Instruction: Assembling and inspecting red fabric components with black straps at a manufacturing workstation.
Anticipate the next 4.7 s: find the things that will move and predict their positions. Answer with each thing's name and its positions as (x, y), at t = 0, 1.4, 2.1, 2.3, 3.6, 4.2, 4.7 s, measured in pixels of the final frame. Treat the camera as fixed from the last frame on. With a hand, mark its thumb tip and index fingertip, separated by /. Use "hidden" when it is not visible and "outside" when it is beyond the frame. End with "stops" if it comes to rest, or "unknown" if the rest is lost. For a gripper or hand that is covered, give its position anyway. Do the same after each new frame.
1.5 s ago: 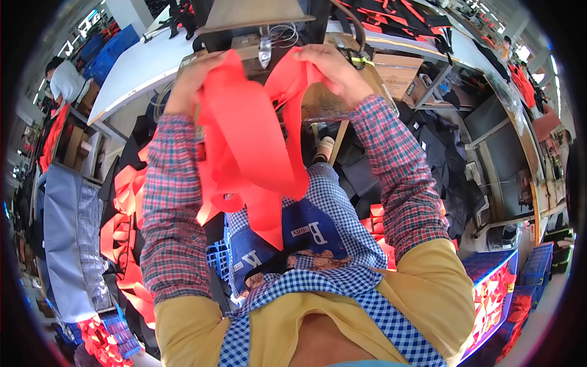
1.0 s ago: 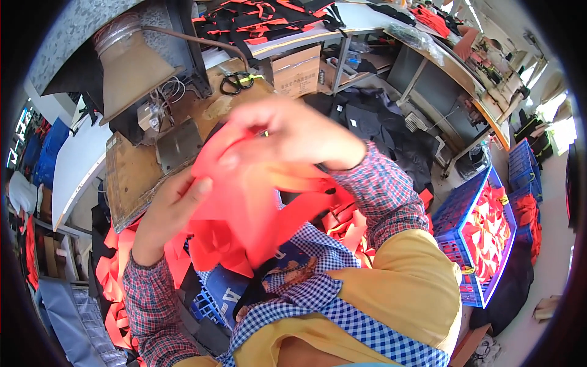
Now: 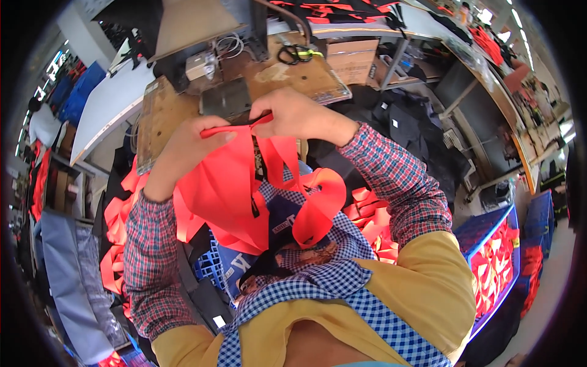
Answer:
chain of red straps joined by black trim: (225, 188) (198, 156) (186, 168) (206, 171) (238, 194) (202, 160) (197, 151)
red strap piece: (307, 188) (258, 159) (313, 132) (405, 149) hidden hidden hidden
red strap piece: hidden hidden hidden hidden (287, 175) (252, 140) (250, 125)
left hand: (229, 136)/(223, 133) (196, 88)/(203, 90) (148, 110)/(157, 105) (169, 120)/(176, 113) (248, 154)/(244, 150) (207, 106)/(211, 110) (195, 88)/(205, 90)
right hand: (258, 132)/(256, 119) (220, 82)/(218, 86) (327, 52)/(322, 53) (453, 87)/(450, 82) (268, 154)/(270, 142) (233, 108)/(231, 107) (222, 86)/(220, 88)

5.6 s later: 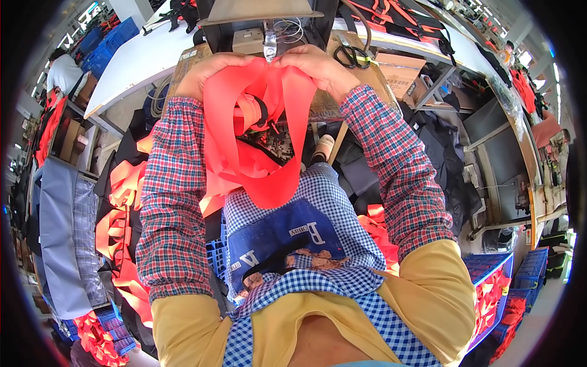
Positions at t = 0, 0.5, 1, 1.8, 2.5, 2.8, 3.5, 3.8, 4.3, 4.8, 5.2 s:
chain of red straps joined by black trim: (234, 128) (228, 124) (285, 168) (298, 215) (239, 184) (234, 159) (239, 140) (239, 142) (222, 144) (257, 185) (411, 242)
red strap piece: hidden hidden hidden (386, 208) (333, 165) (321, 144) (312, 115) (311, 114) (309, 104) (483, 214) hidden
left hand: (250, 60)/(259, 61) (238, 59)/(247, 61) (308, 106)/(308, 104) (335, 175)/(319, 163) (274, 140)/(273, 133) (264, 101)/(267, 99) (253, 68)/(257, 66) (252, 66)/(259, 66) (204, 61)/(216, 56) (233, 124)/(238, 108) (439, 201)/(449, 182)
right hand: (278, 63)/(272, 65) (285, 59)/(279, 60) (303, 145)/(291, 128) (358, 171)/(354, 139) (306, 132)/(298, 123) (288, 101)/(284, 97) (280, 67)/(273, 68) (281, 65)/(273, 66) (304, 43)/(298, 41) (528, 198)/(531, 195) (424, 224)/(426, 203)

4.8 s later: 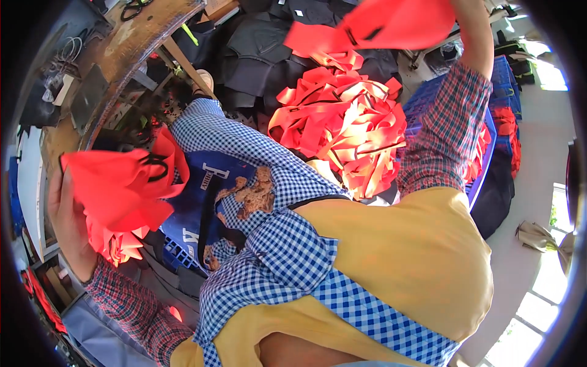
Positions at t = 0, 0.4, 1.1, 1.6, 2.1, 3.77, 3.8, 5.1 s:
chain of red straps joined by black trim: (124, 188) (226, 126) (198, 193) (132, 201) (107, 185) (91, 165) (88, 169) (115, 206)
red strap piece: hidden hidden hidden (166, 149) (126, 128) (105, 102) (105, 94) hidden
left hand: (65, 176)/(66, 158) (200, 49)/(204, 17) (163, 118)/(158, 114) (102, 157)/(101, 144) (67, 134)/(73, 123) (42, 119)/(50, 109) (36, 124)/(44, 112) (89, 152)/(92, 144)
right hand: outside (212, 92)/(194, 68) (194, 85)/(156, 71) (118, 118)/(112, 116) (86, 113)/(80, 115) (80, 67)/(74, 67) (83, 56)/(77, 54) (109, 119)/(105, 112)

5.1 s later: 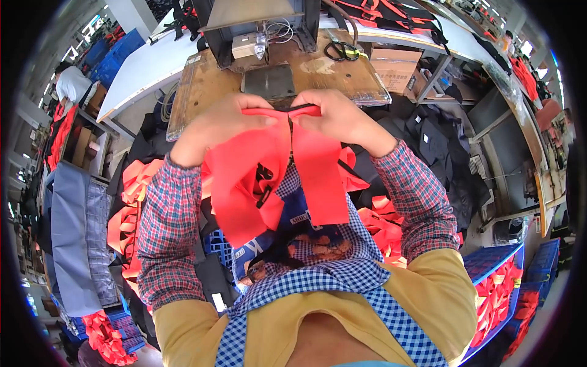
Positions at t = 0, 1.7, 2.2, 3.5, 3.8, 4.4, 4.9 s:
chain of red straps joined by black trim: (248, 174) (221, 126) (339, 156) (289, 196) (273, 182) (248, 154) (239, 139)
red strap piece: (321, 170) (290, 104) (453, 203) hidden hidden hidden hidden
red strap piece: hidden hidden hidden (346, 193) (326, 177) (297, 139) (291, 122)
left hand: (274, 125)/(272, 119) (224, 62)/(233, 58) (361, 102)/(364, 78) (300, 159)/(299, 144) (292, 139)/(290, 128) (260, 86)/(263, 85) (251, 67)/(256, 70)
right hand: (300, 120)/(299, 112) (283, 50)/(279, 47) (514, 142)/(517, 116) (327, 154)/(324, 142) (311, 137)/(310, 125) (276, 89)/(276, 87) (266, 68)/(263, 71)

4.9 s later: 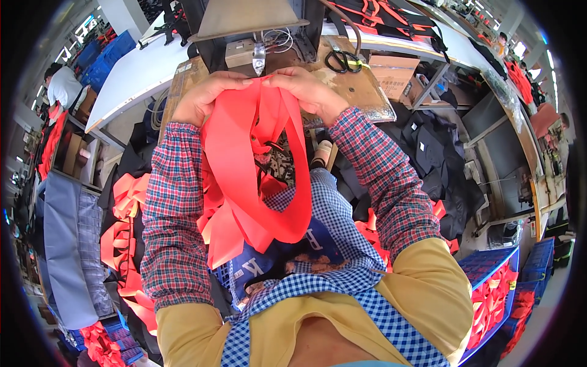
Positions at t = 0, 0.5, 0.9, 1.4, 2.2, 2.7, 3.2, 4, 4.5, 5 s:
chain of red straps joined by black trim: (237, 161) (234, 162) (243, 158) (247, 155) (353, 234) (265, 221) (229, 173) (227, 152) (213, 155) (252, 197)
red strap piece: hidden hidden hidden hidden hidden (354, 197) (315, 147) (304, 122) (322, 103) (494, 263)
left hand: (249, 81)/(254, 84) (247, 77)/(254, 78) (249, 74)/(254, 73) (242, 69)/(248, 68) (401, 189)/(374, 172) (292, 161)/(290, 146) (246, 102)/(248, 98) (237, 76)/(242, 74) (192, 81)/(199, 78) (227, 162)/(229, 137)
right hand: (266, 81)/(261, 85) (265, 78)/(259, 80) (267, 72)/(260, 75) (268, 71)/(262, 72) (462, 147)/(444, 101) (328, 153)/(329, 137) (281, 103)/(278, 103) (271, 74)/(266, 75) (332, 56)/(324, 53) unknown

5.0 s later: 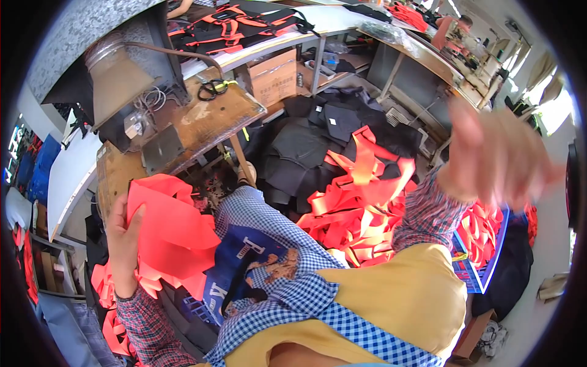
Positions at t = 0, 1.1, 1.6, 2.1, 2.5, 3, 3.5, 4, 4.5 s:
chain of red straps joined by black trim: (170, 229) (284, 232) (238, 241) (261, 209) (268, 210) (228, 223) (228, 281) (216, 285) (186, 228)
left hand: (139, 210)/(135, 192) (279, 201)/(263, 162) (318, 209)/(300, 207) (151, 280)/(133, 265) (172, 288)/(145, 277) (95, 255)/(91, 249) unknown
right hand: (539, 153)/(510, 173) (302, 190)/(295, 158) (327, 196)/(312, 165) unknown

